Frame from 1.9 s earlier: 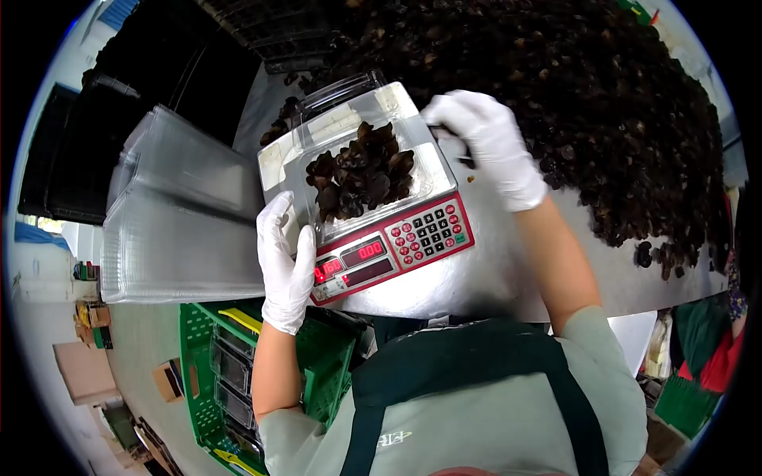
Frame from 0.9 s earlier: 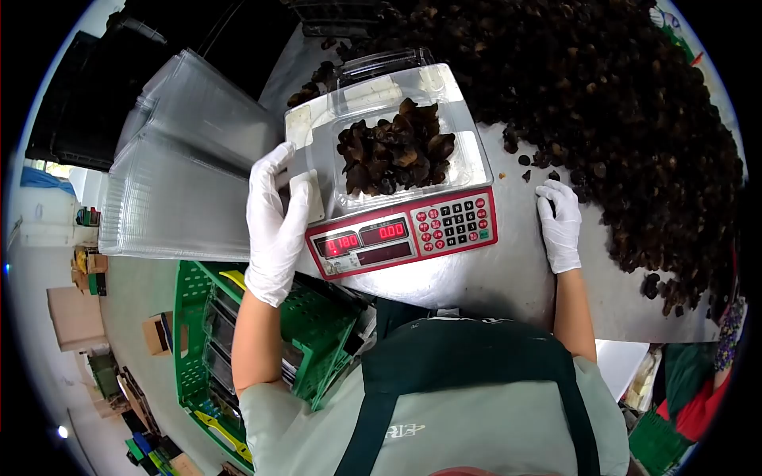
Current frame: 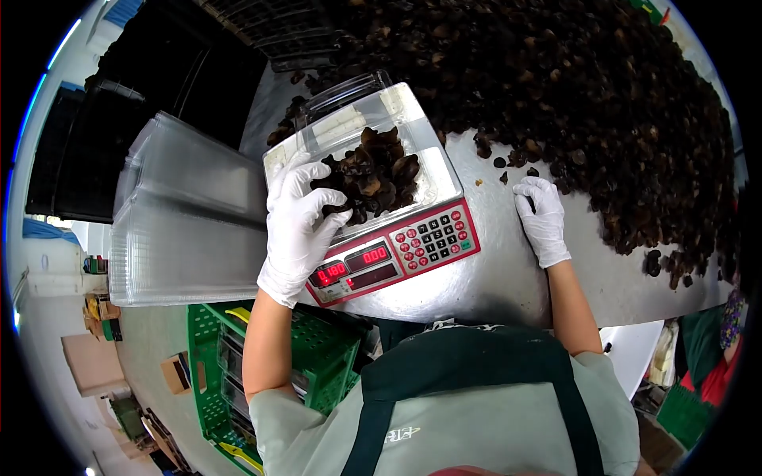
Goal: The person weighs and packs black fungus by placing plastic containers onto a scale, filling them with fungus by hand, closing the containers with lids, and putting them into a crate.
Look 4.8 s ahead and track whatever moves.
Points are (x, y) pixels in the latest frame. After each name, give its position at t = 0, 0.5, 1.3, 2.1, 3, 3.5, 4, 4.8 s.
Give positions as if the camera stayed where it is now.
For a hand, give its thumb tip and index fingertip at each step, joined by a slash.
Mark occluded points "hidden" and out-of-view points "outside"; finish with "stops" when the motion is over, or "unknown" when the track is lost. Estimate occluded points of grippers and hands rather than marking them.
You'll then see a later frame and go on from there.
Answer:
clear plastic clamshell container: (362, 157) (362, 157) (362, 157) (362, 157) (359, 159) (363, 173) (363, 196) (247, 446)
small dark fungus piece: (337, 205) (504, 287) hidden hidden hidden hidden hidden hidden
left hand: (341, 219)/(340, 198) (462, 315)/(492, 268) (263, 237)/(253, 201) (285, 133)/(275, 113) (305, 125)/(285, 106) (315, 235)/(321, 199) (323, 267)/(290, 219) (237, 462)/(232, 445)
right hand: (520, 196)/(519, 190) (492, 262)/(472, 281) (546, 189)/(549, 176) (437, 144)/(429, 146) (507, 214)/(509, 226) (430, 182)/(434, 146) (430, 215)/(419, 171) (384, 261)/(375, 236)

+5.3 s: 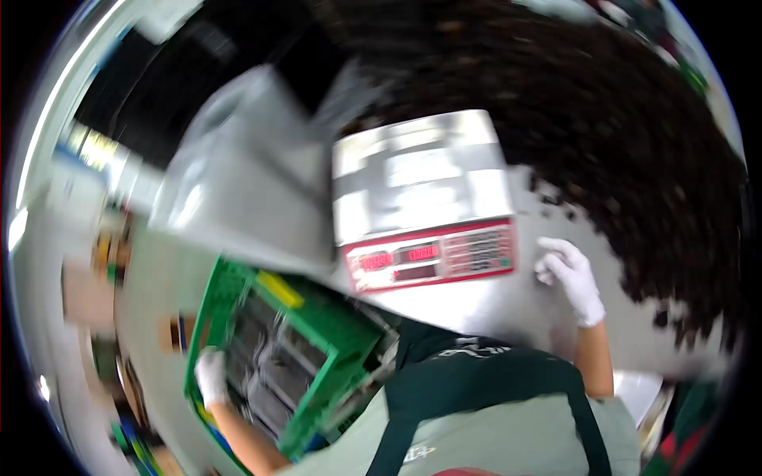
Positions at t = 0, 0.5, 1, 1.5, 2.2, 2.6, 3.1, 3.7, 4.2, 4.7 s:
clear plastic clamshell container: hidden hidden hidden (437, 168) (422, 176) (436, 172) (431, 175) (439, 173) stops
handful of black fungus: hidden hidden hidden hidden (572, 228) (473, 177) (426, 199) stops
left hand: (221, 359)/(213, 358) (179, 233)/(169, 205) unknown
right hand: (547, 259)/(539, 244) (570, 272)/(566, 267) unknown

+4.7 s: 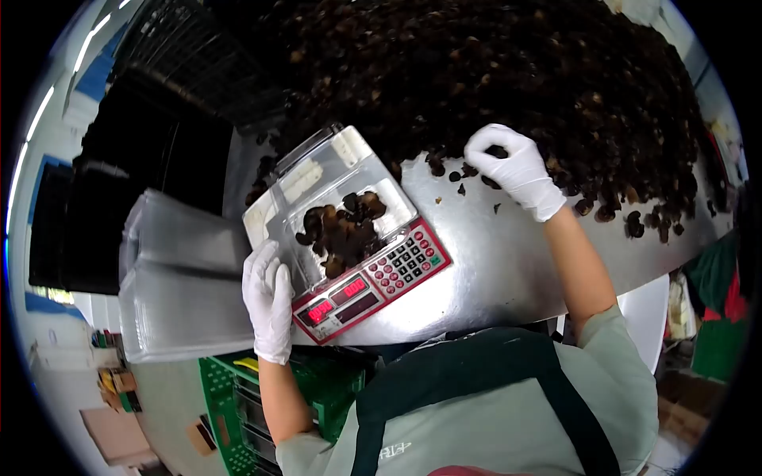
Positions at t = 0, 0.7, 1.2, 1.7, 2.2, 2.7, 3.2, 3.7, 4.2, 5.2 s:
clear plastic clamshell container: (333, 214) (333, 214) (333, 214) (333, 214) (333, 214) (333, 214) (327, 212) (325, 221) (338, 216) (264, 422)
small clump of black fungus: hidden hidden (545, 169) (403, 171) hidden hidden hidden hidden hidden hidden
left hand: (285, 270)/(279, 245) (293, 271)/(271, 239) (265, 266)/(239, 240) (273, 267)/(252, 239) (268, 269)/(248, 241) (261, 205)/(250, 184) (275, 186)/(251, 165) (278, 280)/(272, 248) (310, 278)/(282, 250) (246, 457)/(239, 434)
right hand: (472, 157)/(471, 157) (413, 146)/(403, 107) (540, 171)/(546, 150) (392, 187)/(379, 161) (399, 140)/(396, 130) (490, 164)/(483, 158) (488, 184)/(481, 176) (448, 203)/(452, 171) (389, 207)/(382, 199) (304, 384)/(288, 364)

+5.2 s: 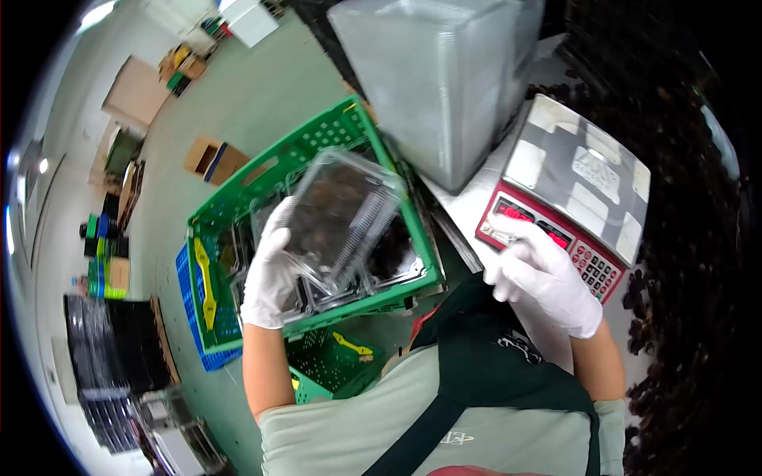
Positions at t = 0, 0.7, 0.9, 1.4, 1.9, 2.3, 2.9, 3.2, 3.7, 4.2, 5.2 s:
clear plastic clamshell container: hidden hidden hidden (692, 189) (665, 269) (667, 268) (673, 296) (681, 313) (680, 329) (673, 289) (637, 204)
pale tan fungus piece: (647, 424) (647, 424) (647, 424) (647, 424) (647, 424) (647, 422) (649, 434) (602, 468) hidden hidden hidden
left hand: (288, 228)/(298, 198) (377, 41)/(386, 18) (366, 11)/(372, 0) (621, 223)/(618, 205) (606, 279)/(625, 253) (607, 275)/(628, 248) (623, 288)/(645, 277) (620, 312)/(642, 315) (619, 339)/(637, 331) (602, 309)/(627, 321) (581, 224)/(607, 188)
right hand: (506, 261)/(494, 225) (613, 360)/(616, 352) (618, 360)/(619, 354) (614, 359)/(614, 351) (631, 415)/(648, 426) (642, 421)/(650, 421) (650, 437)/(648, 433) (603, 470)/(601, 467) (634, 438)/(640, 443) (641, 375)/(660, 372) (675, 227)/(669, 215)

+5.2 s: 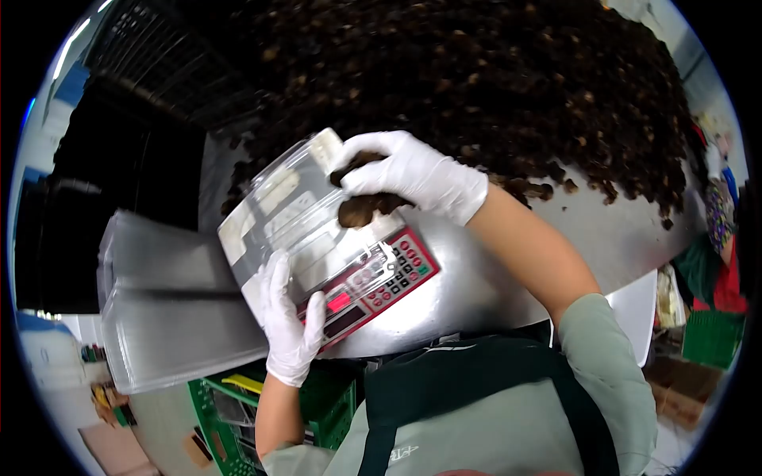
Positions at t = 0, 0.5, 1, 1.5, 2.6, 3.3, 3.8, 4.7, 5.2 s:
handful of black fungus: (363, 194) (328, 247) (328, 247) (328, 247) (328, 247) hidden hidden hidden hidden
handful of black fungus: hidden hidden hidden (555, 179) (492, 171) (323, 243) (337, 235) stops
left hand: (314, 295)/(285, 256) (315, 296)/(270, 255) (309, 262)/(299, 234) (269, 247)/(290, 225) (289, 288)/(263, 252) (289, 247)/(281, 207) (280, 252)/(272, 218) (334, 265)/(326, 219) (348, 261)/(332, 211)
right hand: (346, 186)/(337, 178) (476, 122)/(487, 83) (528, 159)/(545, 153) (555, 146)/(546, 144) (515, 136)/(478, 145) (305, 261)/(288, 250) (333, 228)/(304, 191) (600, 246)/(611, 209) (486, 208)/(483, 180)

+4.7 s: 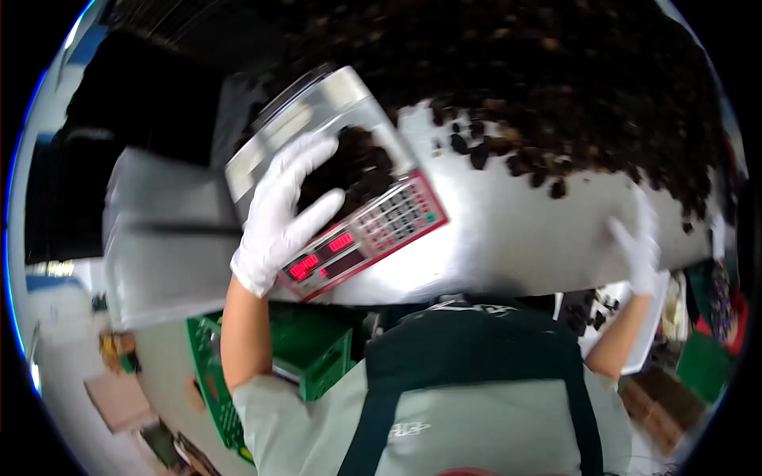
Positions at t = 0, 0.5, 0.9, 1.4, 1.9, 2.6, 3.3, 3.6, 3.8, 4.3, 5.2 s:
clear plastic clamshell container: (327, 161) (327, 161) (327, 161) (327, 161) (327, 161) (333, 142) (342, 160) (357, 172) (326, 216) (237, 392) hidden
left hand: (334, 198)/(330, 149) (350, 197)/(338, 142) (273, 205)/(252, 168) (305, 214)/(279, 166) (246, 207)/(221, 171) (263, 129)/(236, 106) (293, 226)/(272, 188) (302, 262)/(287, 216) (279, 339)/(250, 283) (219, 419)/(216, 403) (114, 310)/(103, 295)
right hand: (618, 229)/(635, 192) (505, 165)/(504, 134) (512, 131)/(507, 121) (319, 196)/(298, 168) (425, 76)/(417, 74) (481, 119)/(485, 104) (397, 174)/(384, 131) (403, 191)/(382, 148) (370, 245)/(344, 188) (351, 311)/(321, 272) (560, 216)/(554, 200)

